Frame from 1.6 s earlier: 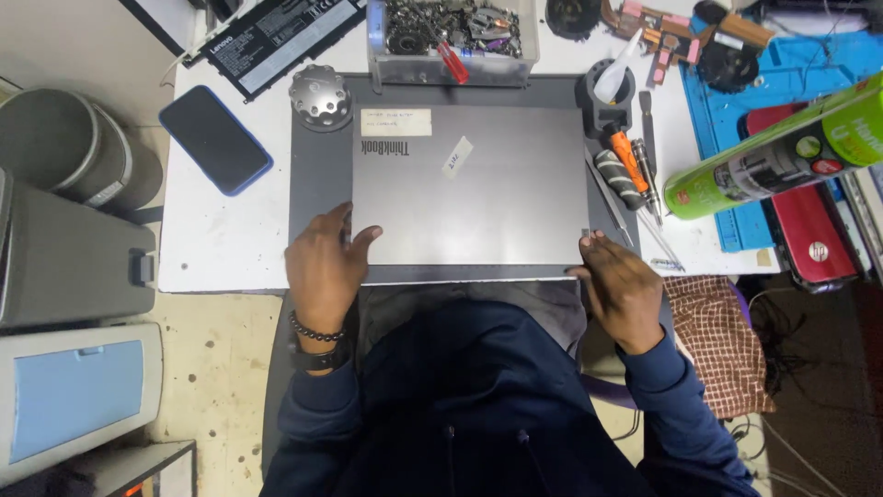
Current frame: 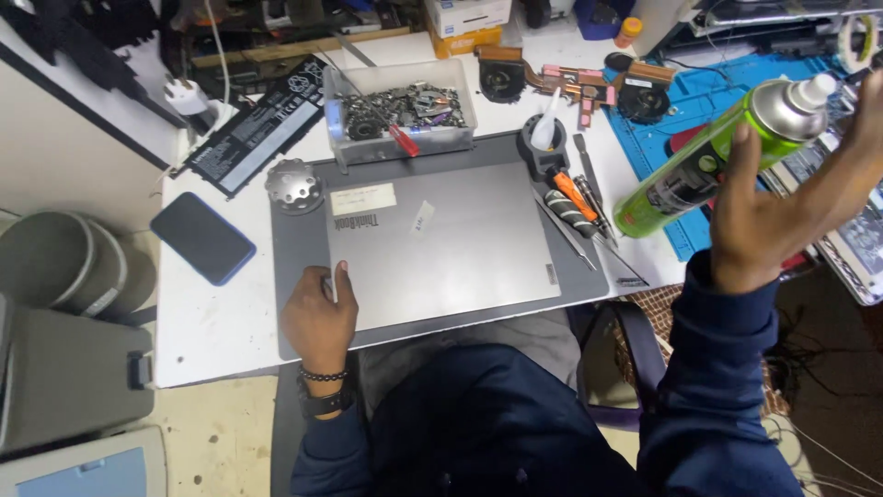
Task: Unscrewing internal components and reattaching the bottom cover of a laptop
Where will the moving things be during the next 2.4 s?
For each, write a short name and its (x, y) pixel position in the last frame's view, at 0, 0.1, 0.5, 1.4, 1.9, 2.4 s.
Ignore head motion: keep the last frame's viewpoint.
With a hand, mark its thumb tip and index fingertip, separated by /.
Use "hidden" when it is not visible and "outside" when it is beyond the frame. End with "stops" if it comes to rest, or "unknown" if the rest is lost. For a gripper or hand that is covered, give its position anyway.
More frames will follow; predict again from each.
green aerosol spray can: (715, 163) (715, 163) (699, 171) (712, 165) (628, 185) (575, 236)
right hand: (752, 121)/(865, 84) (746, 99)/(854, 63) (706, 120)/(749, 113) (699, 136)/(827, 114) (589, 202)/(624, 172) (562, 273)/(548, 211)

